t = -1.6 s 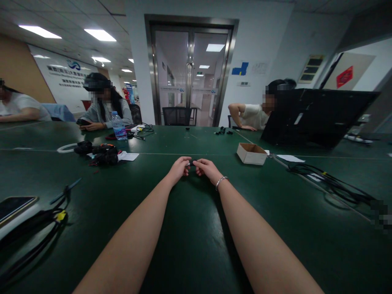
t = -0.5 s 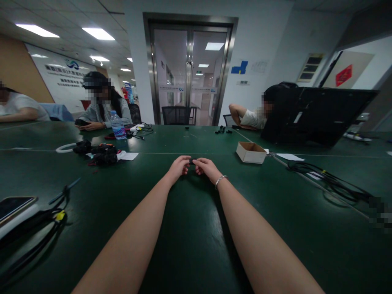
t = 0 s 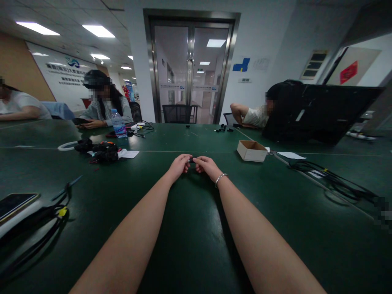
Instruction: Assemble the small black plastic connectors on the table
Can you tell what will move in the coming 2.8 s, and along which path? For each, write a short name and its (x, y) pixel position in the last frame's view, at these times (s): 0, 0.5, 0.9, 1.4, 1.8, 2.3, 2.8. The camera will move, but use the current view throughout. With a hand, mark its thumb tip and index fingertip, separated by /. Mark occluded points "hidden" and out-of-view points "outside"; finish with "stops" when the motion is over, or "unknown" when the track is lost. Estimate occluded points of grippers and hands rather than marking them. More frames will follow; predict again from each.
left hand: (189, 158)/(192, 158) (187, 157)/(192, 158) (187, 156)/(193, 158) (187, 157)/(189, 158) (189, 155)/(189, 160) (187, 154)/(187, 164) (186, 153)/(186, 165)

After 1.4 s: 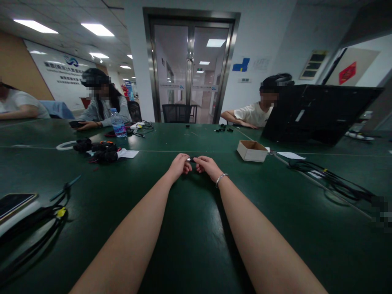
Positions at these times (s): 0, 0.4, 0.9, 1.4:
left hand: (187, 157)/(189, 157) (189, 154)/(188, 160) (187, 153)/(187, 163) (185, 153)/(186, 165)

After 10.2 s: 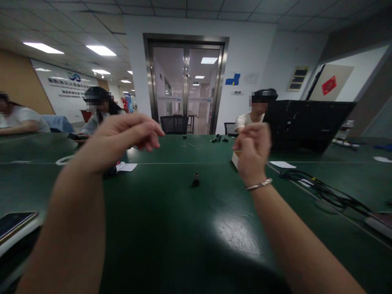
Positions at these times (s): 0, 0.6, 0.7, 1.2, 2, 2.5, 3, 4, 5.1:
small black connector with metal tip: (196, 180) (199, 178) (198, 177) (194, 173) (193, 173) (190, 173) stops
left hand: (163, 136)/(169, 142) (197, 175)/(200, 169) (196, 174)/(198, 170) (189, 170)/(191, 173) (186, 169)/(188, 172) (186, 167)/(187, 173) (186, 167)/(186, 174) (186, 167)/(186, 174) (186, 167)/(186, 178)
right hand: (229, 145)/(227, 139) (195, 182)/(196, 177) (194, 182)/(195, 178) (194, 176)/(194, 172) (195, 173)/(194, 169) (195, 175)/(193, 169) stops

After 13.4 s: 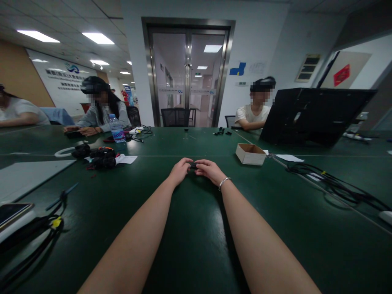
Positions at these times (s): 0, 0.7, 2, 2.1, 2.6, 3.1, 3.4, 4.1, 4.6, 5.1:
left hand: (188, 163)/(193, 163) (189, 163)/(193, 163) (189, 166)/(193, 162) (190, 166)/(193, 163) (189, 164)/(193, 163) (190, 159)/(191, 164) (193, 162)/(191, 171) (191, 160)/(187, 170) (189, 159)/(188, 170) (190, 160)/(189, 163)
right hand: (196, 166)/(195, 163) (196, 166)/(196, 163) (197, 166)/(195, 163) (197, 166)/(195, 163) (197, 166)/(196, 163) (197, 165)/(196, 162) (198, 166)/(196, 162) (191, 175)/(190, 168) stops

